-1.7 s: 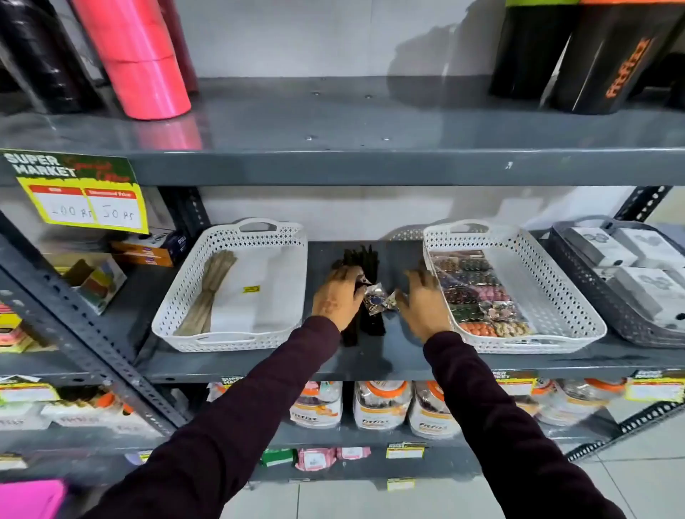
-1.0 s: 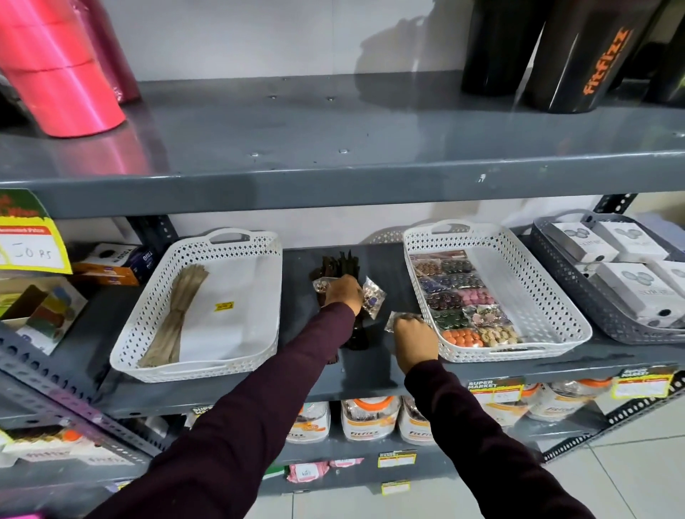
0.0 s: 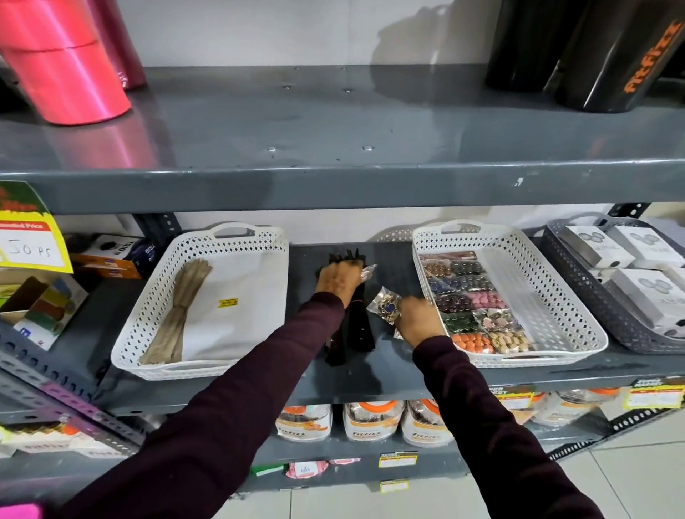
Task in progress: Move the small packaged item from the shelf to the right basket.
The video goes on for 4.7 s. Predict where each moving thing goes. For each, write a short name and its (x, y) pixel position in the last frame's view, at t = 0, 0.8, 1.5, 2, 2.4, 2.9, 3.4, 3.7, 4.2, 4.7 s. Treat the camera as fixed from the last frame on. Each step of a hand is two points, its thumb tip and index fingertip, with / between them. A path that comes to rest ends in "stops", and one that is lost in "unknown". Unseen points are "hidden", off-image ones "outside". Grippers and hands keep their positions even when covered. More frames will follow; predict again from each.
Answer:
small clear bead packet: (399, 333) (412, 324) (456, 307) (467, 333) (473, 341) stops
small clear bead packet: (384, 305) (384, 305) (384, 305) (384, 305) (380, 307) (402, 326) (454, 299) (494, 325) (498, 325) (508, 345)
small clear bead packet: (365, 273) (396, 291) stops
left hand: (353, 273)/(352, 268) (357, 298)/(341, 273) (397, 395)/(374, 351) (399, 388)/(378, 343) (399, 396)/(372, 364) (402, 395)/(372, 360) (401, 389)/(370, 356) (375, 376)/(381, 339) (398, 390)/(376, 342) (402, 381)/(372, 360)
right hand: (406, 313)/(404, 313) (411, 335)/(405, 327) (466, 340)/(446, 312) (460, 318)/(470, 315) (394, 311)/(386, 301) (404, 336)/(401, 324) (457, 296)/(461, 308) (518, 328)/(516, 326) (508, 319)/(512, 314) (498, 318)/(490, 313)

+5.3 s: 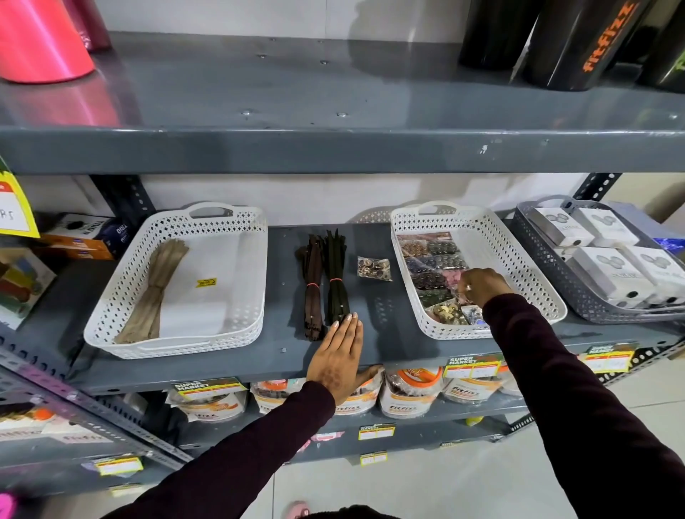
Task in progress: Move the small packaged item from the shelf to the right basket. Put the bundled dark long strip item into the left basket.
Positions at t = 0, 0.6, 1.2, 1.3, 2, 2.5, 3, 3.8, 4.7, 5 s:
small clear bead packet: (374, 269) (372, 267) (384, 254) (460, 253) (412, 256) (439, 248) stops
black bundle of long strips: (336, 279) (336, 279) (336, 279) (336, 279) (336, 279) (335, 281) (333, 277) (210, 289) (189, 296) (189, 296)
dark brown bundle of long strips: (312, 286) (312, 286) (312, 286) (312, 286) (312, 286) (312, 286) (312, 286) (312, 286) (310, 285) (286, 236)
left hand: (377, 355)/(350, 328) (379, 358)/(353, 343) (375, 360)/(350, 324) (372, 366)/(351, 327) (357, 374)/(334, 337) (277, 348)/(240, 313) (166, 325)/(128, 308) (160, 328)/(130, 316) (162, 327)/(132, 325) (162, 326)/(132, 328)
right hand: (472, 290)/(464, 292) (371, 285)/(373, 262) (413, 279)/(407, 275) (450, 273)/(445, 275) (416, 260)/(410, 263) (335, 279)/(342, 277) (328, 272)/(342, 275) (208, 292)/(224, 284) (302, 285)/(318, 280) (278, 226)/(285, 229)

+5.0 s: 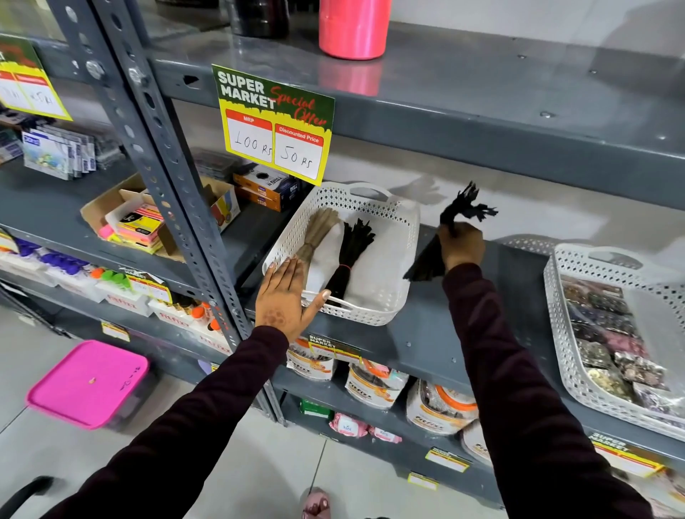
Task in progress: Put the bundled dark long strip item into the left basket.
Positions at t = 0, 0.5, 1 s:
dark brown bundle of long strips: (445, 238) (376, 265) (384, 265)
right hand: (445, 226)/(447, 231) (381, 266)/(379, 257) (386, 268)/(385, 257)

